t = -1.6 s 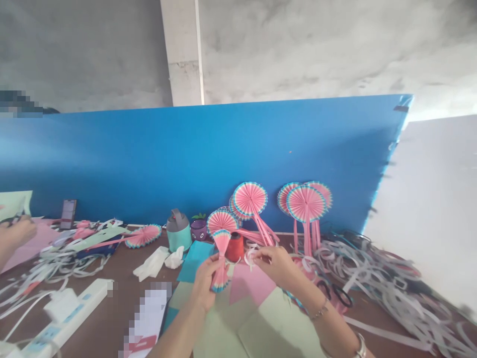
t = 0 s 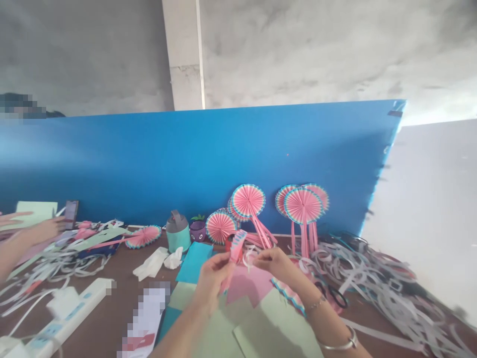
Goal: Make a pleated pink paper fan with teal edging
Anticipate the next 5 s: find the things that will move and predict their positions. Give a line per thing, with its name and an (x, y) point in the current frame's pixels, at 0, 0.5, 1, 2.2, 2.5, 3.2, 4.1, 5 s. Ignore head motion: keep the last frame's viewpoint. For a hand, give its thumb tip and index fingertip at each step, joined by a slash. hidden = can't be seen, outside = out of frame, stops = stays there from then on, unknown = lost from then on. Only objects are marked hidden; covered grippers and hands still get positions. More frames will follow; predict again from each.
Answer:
pleated pink paper fan with teal edging: (233, 259) (227, 272) (253, 293) (245, 282) (230, 265) (234, 261) (226, 257) (241, 265)
left hand: (238, 262)/(236, 258) (218, 284)/(222, 284) (246, 302)/(244, 294) (230, 281)/(239, 282) (217, 274)/(226, 272) (236, 271)/(235, 262) (215, 267)/(220, 264) (240, 276)/(240, 270)
right hand: (254, 262)/(263, 272) (245, 271)/(244, 277) (245, 265)/(247, 270) (245, 264)/(244, 272) (246, 262)/(246, 268) (243, 266)/(247, 277) (245, 260)/(244, 268) unknown

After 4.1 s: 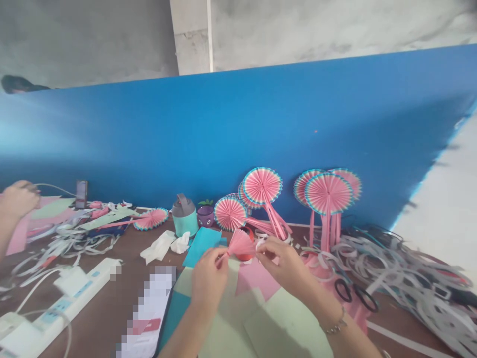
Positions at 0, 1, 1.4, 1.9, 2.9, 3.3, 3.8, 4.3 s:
pleated pink paper fan with teal edging: (237, 247) (255, 259) (228, 240) (235, 246) (259, 298) (262, 303) (260, 282) (226, 243)
left hand: (224, 256)/(229, 254) (254, 272)/(254, 263) (227, 250)/(225, 248) (221, 257)/(227, 257) (242, 298)/(247, 290) (250, 303)/(246, 285) (252, 286)/(250, 271) (232, 248)/(229, 242)

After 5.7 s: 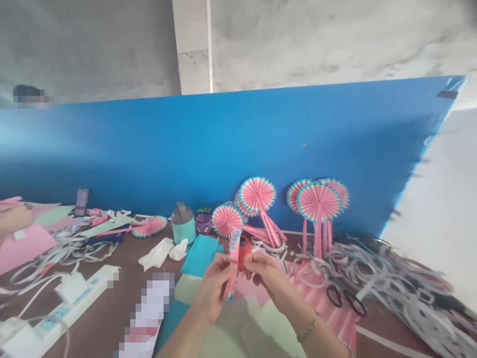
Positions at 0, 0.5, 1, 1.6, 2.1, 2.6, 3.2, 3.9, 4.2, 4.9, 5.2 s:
pleated pink paper fan with teal edging: (233, 264) (250, 283) (238, 303) (237, 305) (238, 296) (238, 290) (243, 294) (243, 280) (243, 273) (240, 270) (246, 276)
left hand: (240, 262)/(239, 265) (243, 282)/(250, 287) (241, 282)/(247, 277) (240, 289)/(248, 269) (236, 270)/(232, 283) (241, 273)/(239, 286) (238, 284)/(240, 274) (240, 269)/(236, 273) (236, 265)/(233, 272) (231, 264)/(229, 270) (232, 264)/(228, 271)
right hand: (245, 264)/(248, 268) (251, 270)/(252, 273) (242, 289)/(244, 298) (233, 287)/(237, 291) (235, 284)/(239, 287) (240, 282)/(241, 283) (239, 279)/(237, 281) (240, 267)/(239, 272) (244, 265)/(245, 268) (254, 258)/(254, 260) (256, 256)/(259, 264)

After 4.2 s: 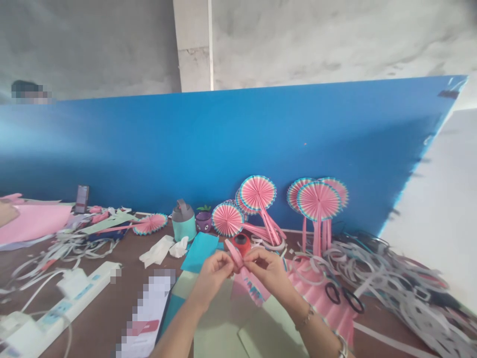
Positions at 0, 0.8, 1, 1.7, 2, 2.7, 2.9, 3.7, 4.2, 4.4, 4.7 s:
pleated pink paper fan with teal edging: (243, 271) (241, 267) (246, 273) (267, 257) (266, 260) (267, 298) (258, 298) (251, 302) (252, 297) (256, 300) (257, 308)
pale green paper sheet: (271, 331) (271, 331) (271, 331) (269, 318) (268, 311) (280, 321) stops
right hand: (244, 262)/(245, 265) (254, 255)/(255, 257) (256, 254)/(259, 261) (275, 244)/(272, 249) (268, 242)/(271, 249) (266, 278)/(270, 281) (262, 285)/(266, 288) (253, 297)/(256, 297) (253, 285)/(253, 297) (260, 277)/(257, 286) (261, 276)/(258, 285)

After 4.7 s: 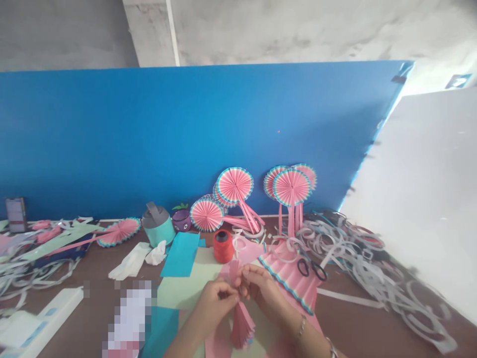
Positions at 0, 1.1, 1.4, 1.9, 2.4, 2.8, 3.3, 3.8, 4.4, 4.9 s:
pleated pink paper fan with teal edging: (239, 303) (241, 306) (242, 306) (238, 284) (228, 286) (229, 285) (227, 287) (228, 285) (236, 294) (234, 295)
left hand: (240, 296)/(243, 305) (240, 288)/(245, 306) (242, 294)/(242, 306) (231, 278)/(227, 291) (224, 274)/(219, 288) (223, 272)/(222, 280) (219, 275)/(215, 289) (219, 272)/(215, 287) (229, 291)/(225, 288) (230, 290)/(223, 300)
right hand: (242, 272)/(240, 280) (241, 272)/(240, 280) (241, 273)/(239, 279) (248, 264)/(245, 272) (237, 278)/(235, 279) (232, 281)/(234, 282) (237, 274)/(242, 270) (237, 276)/(237, 287) (238, 281)/(235, 289) (236, 286)/(234, 294)

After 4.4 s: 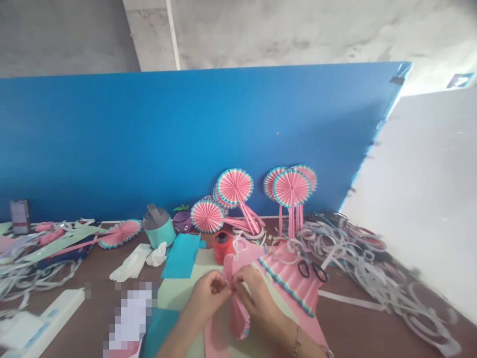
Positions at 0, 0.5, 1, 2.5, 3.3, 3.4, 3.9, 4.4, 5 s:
left hand: (229, 292)/(224, 289) (230, 291)/(223, 301) (232, 280)/(222, 293) (226, 292)/(234, 284) (229, 289)/(238, 274) (229, 289)/(238, 275) (228, 290)/(235, 292) (219, 283)/(224, 289) (228, 280)/(228, 289)
right hand: (238, 282)/(235, 290) (236, 288)/(234, 295) (234, 292)/(233, 301) (243, 290)/(236, 290) (246, 293)/(239, 289) (245, 292)/(238, 290) (242, 293)/(235, 295) (246, 296)/(243, 301) (249, 293)/(241, 299)

